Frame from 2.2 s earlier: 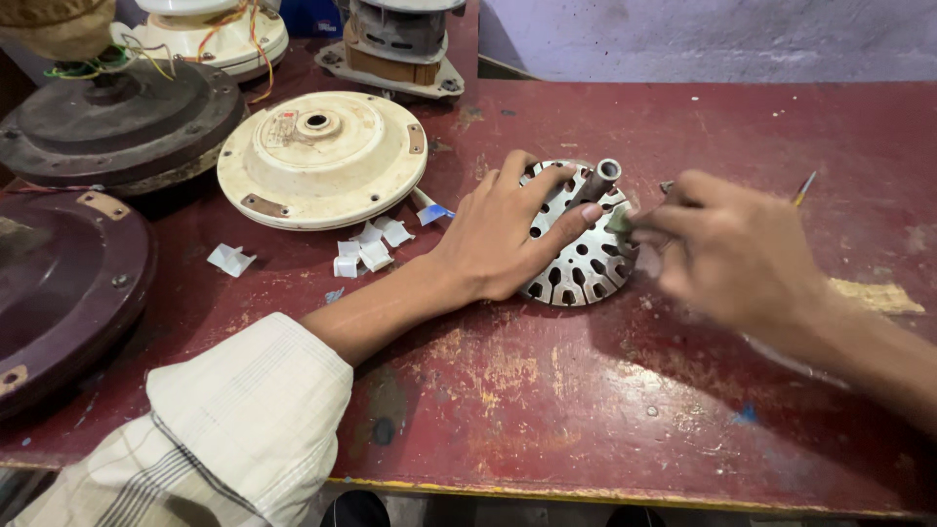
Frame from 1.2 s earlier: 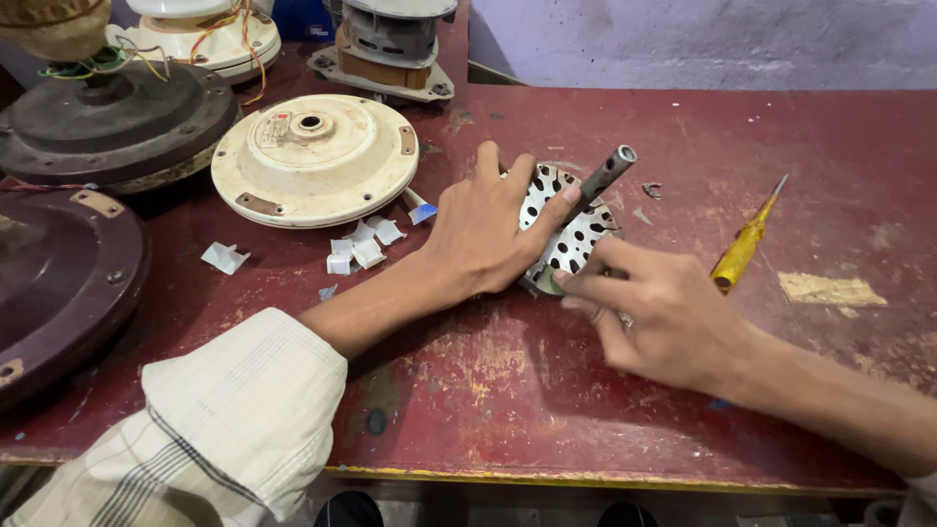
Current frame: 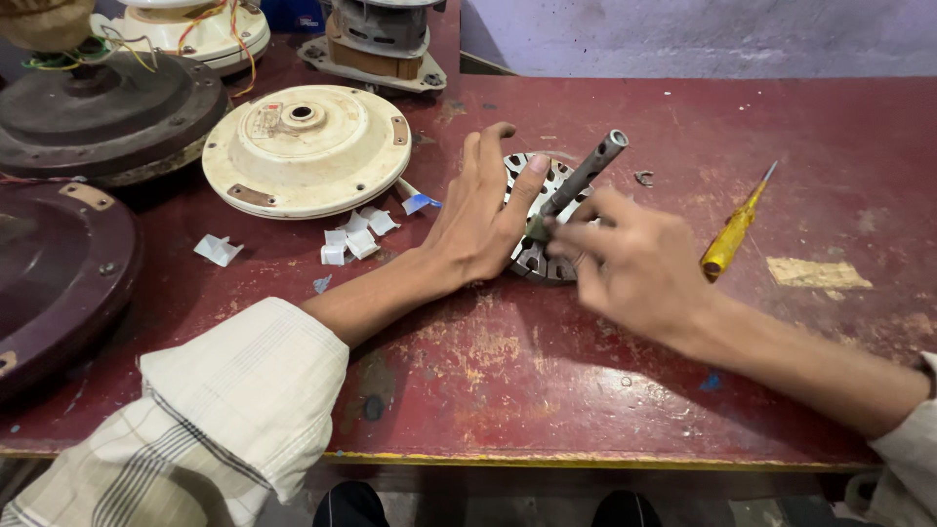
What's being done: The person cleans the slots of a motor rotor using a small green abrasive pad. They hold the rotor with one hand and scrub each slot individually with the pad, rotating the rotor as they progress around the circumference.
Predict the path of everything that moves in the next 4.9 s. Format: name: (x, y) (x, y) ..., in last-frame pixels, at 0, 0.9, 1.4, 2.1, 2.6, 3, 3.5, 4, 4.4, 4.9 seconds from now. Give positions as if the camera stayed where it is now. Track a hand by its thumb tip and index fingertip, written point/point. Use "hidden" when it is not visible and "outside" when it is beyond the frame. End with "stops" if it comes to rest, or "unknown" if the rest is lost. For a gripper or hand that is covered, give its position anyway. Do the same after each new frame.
small green abrasive pad: (539, 230) (566, 274) (610, 217) (583, 281) (581, 268) (576, 268) (574, 261) (556, 266) (534, 274) (531, 285)
left hand: (539, 161)/(505, 127) (527, 188)/(517, 139) (529, 159)/(496, 180) (525, 167)/(495, 179) (529, 173)/(494, 181) stops
right hand: (567, 263)/(555, 252) (607, 280)/(577, 268) (628, 243)/(614, 237) (624, 293)/(599, 279) (629, 295)/(594, 279) (622, 288)/(586, 277) (598, 284)/(566, 268) (611, 285)/(568, 275) (585, 286)/(545, 272) (579, 289)/(538, 277)

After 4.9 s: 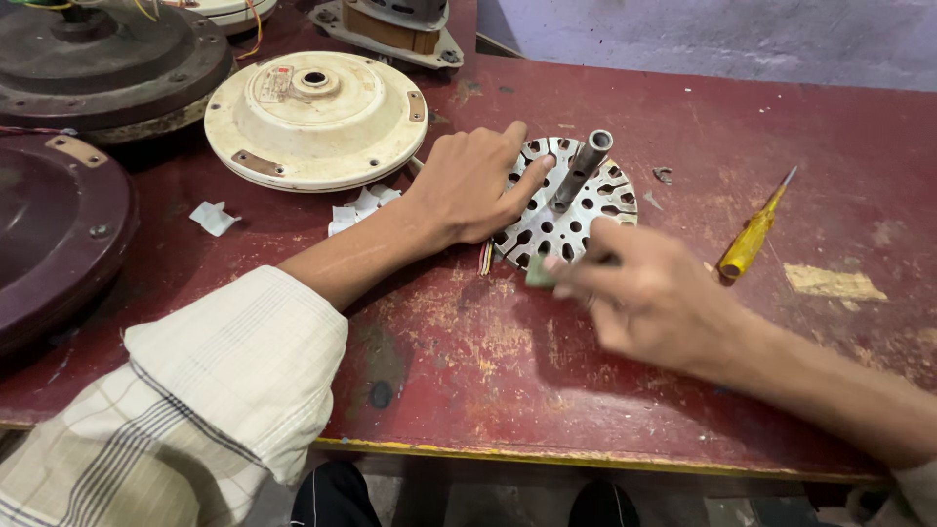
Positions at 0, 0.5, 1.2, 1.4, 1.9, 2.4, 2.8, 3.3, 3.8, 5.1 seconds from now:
small green abrasive pad: (539, 272) (538, 274) (532, 278) (540, 272) (562, 267) (603, 230) (558, 273) (609, 239) (564, 277) (587, 265)
left hand: (546, 162)/(507, 158) (549, 161)/(509, 155) (546, 157)/(509, 154) (548, 159)/(510, 151) (536, 140)/(513, 152) (541, 153)/(477, 182) (545, 136)/(513, 144) (532, 151)/(499, 157) (529, 141)/(497, 155) (531, 134)/(500, 161)
right hand: (588, 279)/(547, 264) (592, 276)/(549, 266) (599, 278)/(552, 273) (596, 271)/(554, 264) (613, 252)/(582, 251) (644, 243)/(616, 232) (627, 268)/(590, 257) (638, 266)/(611, 258) (631, 267)/(582, 255) (667, 254)/(643, 255)

